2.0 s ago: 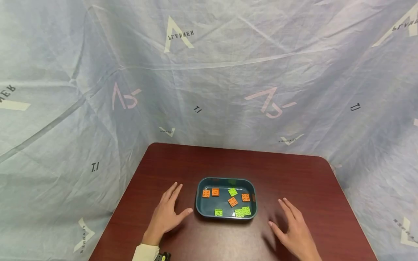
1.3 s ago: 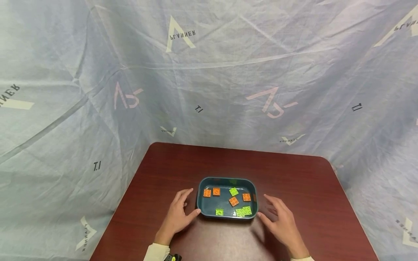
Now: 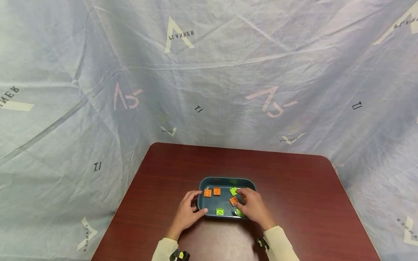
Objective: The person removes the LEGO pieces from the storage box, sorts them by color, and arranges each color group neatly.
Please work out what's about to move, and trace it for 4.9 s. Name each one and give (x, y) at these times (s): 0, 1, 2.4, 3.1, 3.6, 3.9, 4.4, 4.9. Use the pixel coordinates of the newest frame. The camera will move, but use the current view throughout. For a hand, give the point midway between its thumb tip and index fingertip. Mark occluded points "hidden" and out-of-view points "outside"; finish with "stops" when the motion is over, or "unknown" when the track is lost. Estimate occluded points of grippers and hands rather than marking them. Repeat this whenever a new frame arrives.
orange square LEGO brick: (234, 201) (232, 200) (234, 195) (248, 184) (260, 179) (261, 179) (261, 179) (262, 184)
right hand: (236, 199) (231, 203) (232, 197) (247, 185) (259, 181) (261, 180) (262, 180) (262, 184)

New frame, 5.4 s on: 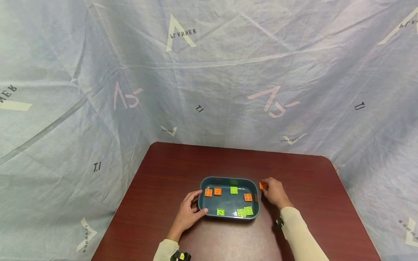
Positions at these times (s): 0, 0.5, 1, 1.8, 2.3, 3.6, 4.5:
right hand: (263, 186) (262, 186) (263, 183) (255, 180) (247, 183) (231, 190) (231, 194)

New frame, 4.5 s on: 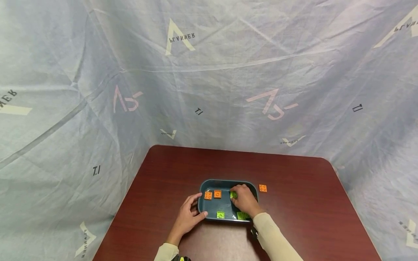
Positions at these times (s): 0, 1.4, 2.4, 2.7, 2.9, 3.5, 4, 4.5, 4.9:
lime green square LEGO brick: (233, 195) (237, 191) (255, 190) (260, 193) (264, 195) (267, 200) stops
right hand: (231, 196) (234, 192) (253, 191) (258, 193) (261, 195) (265, 201) stops

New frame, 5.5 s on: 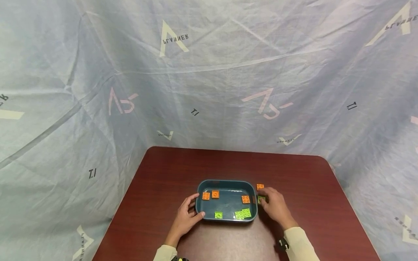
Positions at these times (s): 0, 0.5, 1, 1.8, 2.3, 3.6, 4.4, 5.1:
lime green square LEGO brick: (218, 215) (218, 215) (218, 215) (218, 215) (218, 215) (218, 215) (219, 211) (221, 203)
right hand: (260, 196) (256, 192) (248, 193) (226, 201) (221, 205) (216, 215) (217, 213) (218, 206)

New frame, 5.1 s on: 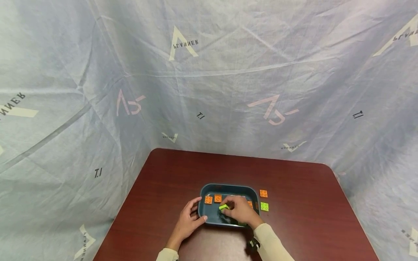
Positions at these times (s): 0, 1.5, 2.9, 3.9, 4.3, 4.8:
lime green square LEGO brick: (224, 207) (243, 198) (272, 204) (276, 208) stops
right hand: (221, 210) (241, 200) (272, 204) (275, 210) (275, 209) (274, 203)

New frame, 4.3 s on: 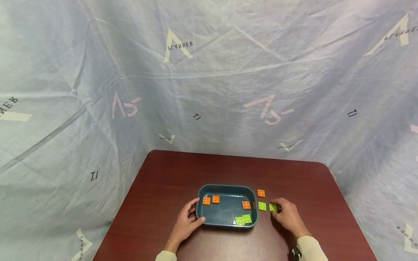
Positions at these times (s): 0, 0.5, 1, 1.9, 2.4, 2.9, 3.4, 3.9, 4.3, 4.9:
orange square LEGO brick: (216, 199) (216, 199) (216, 199) (216, 199) (216, 199) (216, 199) (215, 199) (216, 202) (218, 203) (225, 201)
right hand: (272, 208) (271, 202) (262, 198) (233, 198) (220, 199) (215, 199) (214, 201) (215, 203) (215, 204) (222, 203)

